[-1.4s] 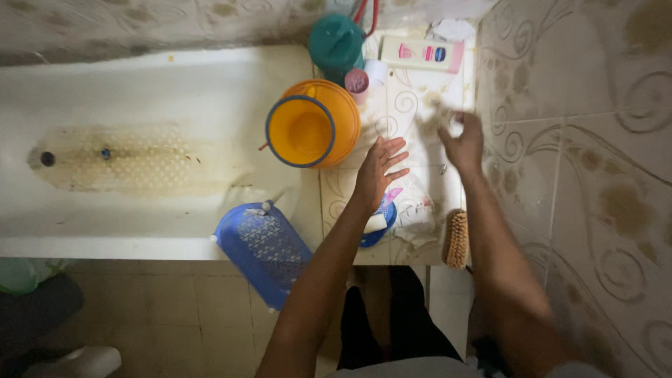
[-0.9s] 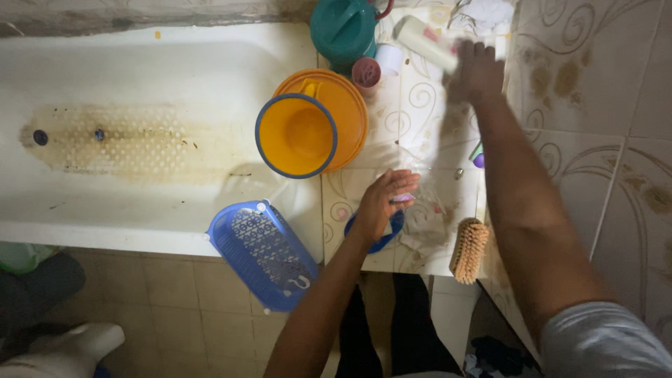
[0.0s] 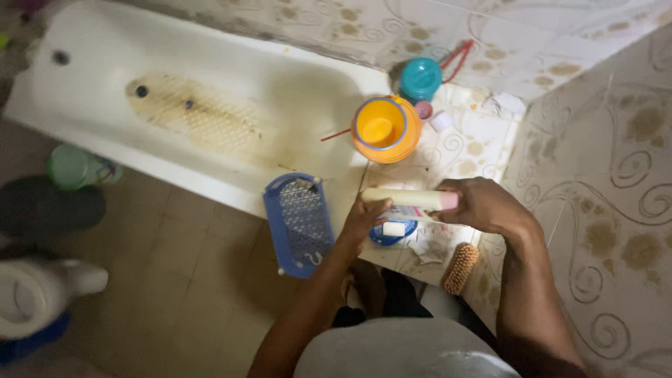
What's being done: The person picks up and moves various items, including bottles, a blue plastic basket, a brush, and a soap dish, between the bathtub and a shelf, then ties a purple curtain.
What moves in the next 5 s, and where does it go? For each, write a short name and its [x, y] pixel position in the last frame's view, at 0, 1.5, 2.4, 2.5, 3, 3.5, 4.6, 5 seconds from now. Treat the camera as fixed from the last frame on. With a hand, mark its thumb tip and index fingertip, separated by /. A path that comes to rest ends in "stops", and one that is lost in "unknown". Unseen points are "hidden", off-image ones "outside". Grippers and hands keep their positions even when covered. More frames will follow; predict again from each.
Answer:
cream lotion bottle with pink cap: [412, 203] outside outside outside outside outside outside hidden
left hand: [386, 204]/[378, 189] outside outside outside outside outside outside outside
right hand: [436, 217]/[438, 198] outside outside outside outside outside outside outside

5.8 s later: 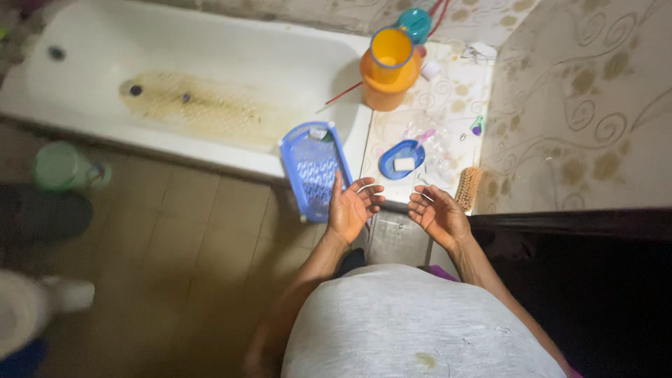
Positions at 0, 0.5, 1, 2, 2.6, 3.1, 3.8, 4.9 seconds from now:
clear plastic wrapper with pink print: [433, 145] [433, 145] [433, 145] [422, 164] [417, 167] [431, 162] [426, 161] [446, 142]
left hand: [335, 175]/[372, 182] [373, 113]/[397, 127] [375, 116]/[393, 128] [435, 119]/[442, 111] [424, 122]/[426, 126] [462, 125]/[469, 124] [453, 125]/[465, 129] [445, 101]/[439, 102]
right hand: [434, 189]/[420, 190] [451, 152]/[451, 146] [443, 155]/[447, 145] [452, 122]/[473, 104] [463, 128]/[460, 125] [478, 121]/[477, 112] [460, 137]/[468, 126] [471, 96]/[474, 89]

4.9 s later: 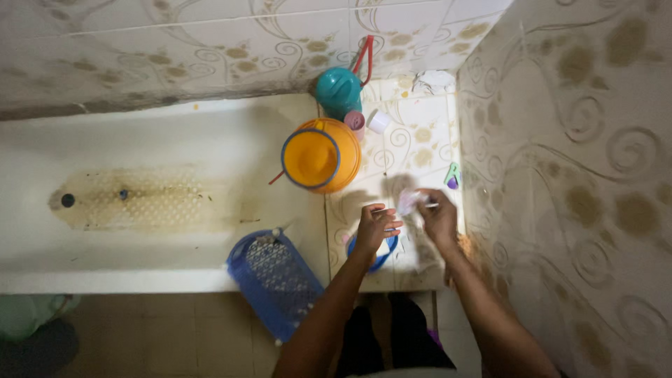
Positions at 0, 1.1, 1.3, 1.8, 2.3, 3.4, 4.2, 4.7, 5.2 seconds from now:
clear plastic wrapper with pink print: [411, 202] [418, 192] [403, 247] [419, 220] [390, 224] outside outside outside outside
crumpled white paper: [434, 81] [428, 188] [410, 252] [396, 229] [388, 225] outside outside outside hidden
left hand: [389, 215]/[383, 208] [382, 213]/[389, 216] [378, 220]/[383, 221] [343, 223]/[355, 224] [334, 240]/[346, 243] outside/[453, 366] outside outside outside
right hand: [418, 203]/[421, 192] [425, 188]/[426, 179] [406, 257]/[402, 247] [429, 227]/[443, 206] [387, 233]/[392, 214] outside outside outside outside

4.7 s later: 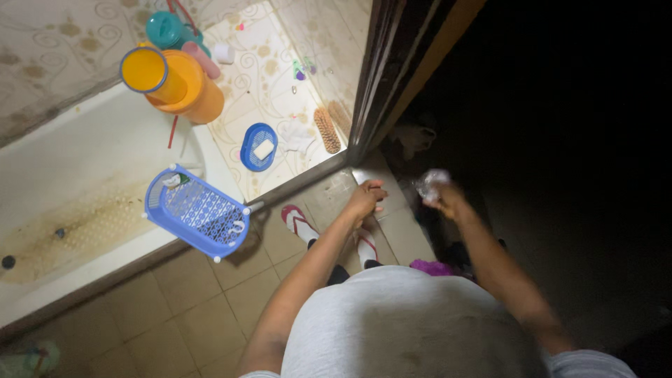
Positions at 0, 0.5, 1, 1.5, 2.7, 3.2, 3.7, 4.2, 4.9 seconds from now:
clear plastic wrapper with pink print: [432, 186] [412, 192] [377, 207] stops
wooden scrub brush: [327, 130] [327, 130] [327, 130] [327, 130] [300, 182] [197, 208] [168, 316] outside outside
left hand: [385, 193]/[381, 184] [357, 198]/[362, 194] [335, 196]/[342, 193] [275, 186]/[285, 185] [226, 179]/[234, 182] [157, 220]/[186, 210] [97, 368]/[127, 318] outside outside
right hand: [429, 181]/[426, 177] [438, 181]/[443, 174] [398, 180]/[395, 177] [304, 183]/[303, 185] [278, 185]/[292, 196] [186, 229]/[189, 224] [183, 348]/[167, 320] outside outside

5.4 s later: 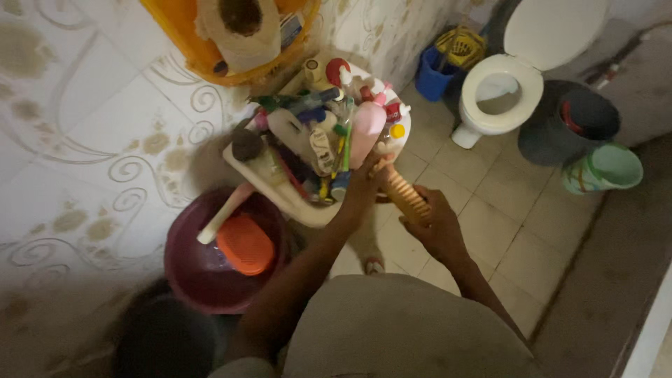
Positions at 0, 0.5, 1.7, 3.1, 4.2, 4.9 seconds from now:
wooden scrub brush: [403, 194] [406, 79] [392, 31] hidden hidden hidden
blue perforated plastic basket: [624, 348] [624, 348] [624, 348] [624, 348] [624, 348] [593, 328]
small green and white tube: outside outside outside outside outside [620, 332]
left hand: [387, 170]/[390, 158] [352, 131]/[355, 125] [381, 113]/[406, 130] outside [655, 312]/[637, 325] [605, 295]/[587, 303]
right hand: [401, 221]/[418, 190] [408, 107]/[418, 94] [518, 136]/[492, 143] outside [635, 353]/[652, 355] [612, 343]/[611, 339]

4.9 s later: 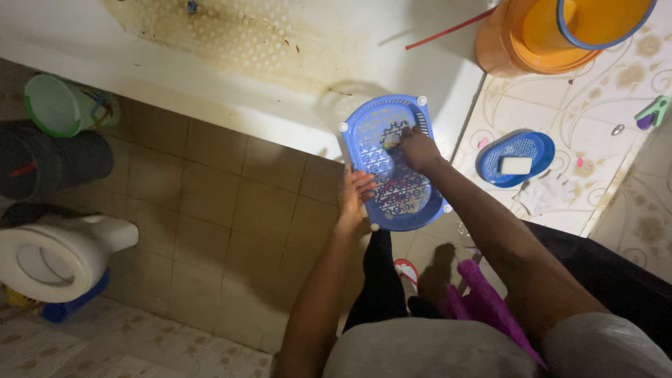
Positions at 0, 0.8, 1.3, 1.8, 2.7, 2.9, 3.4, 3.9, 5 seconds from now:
blue perforated plastic basket: [395, 163] [400, 175] [425, 194] [424, 202] [419, 197] [415, 190] [409, 174] [416, 161] [395, 162]
small green and white tube: [394, 140] [416, 211] [433, 233] [431, 242] [417, 244] [421, 232] [515, 230] [512, 235] [520, 226]
left hand: [347, 170]/[363, 175] [383, 215]/[378, 209] [398, 239]/[392, 229] [408, 251]/[399, 243] [407, 259]/[399, 249] [408, 257]/[400, 248] [395, 223]/[381, 210] [375, 187]/[370, 175] [359, 189]/[357, 177]
right hand: [409, 150]/[406, 144] [429, 226]/[425, 204] [434, 245]/[437, 236] [440, 248]/[441, 238] [420, 257]/[435, 246] [428, 241]/[438, 234] [490, 237]/[489, 237] [486, 241]/[485, 240] [493, 233]/[491, 232]

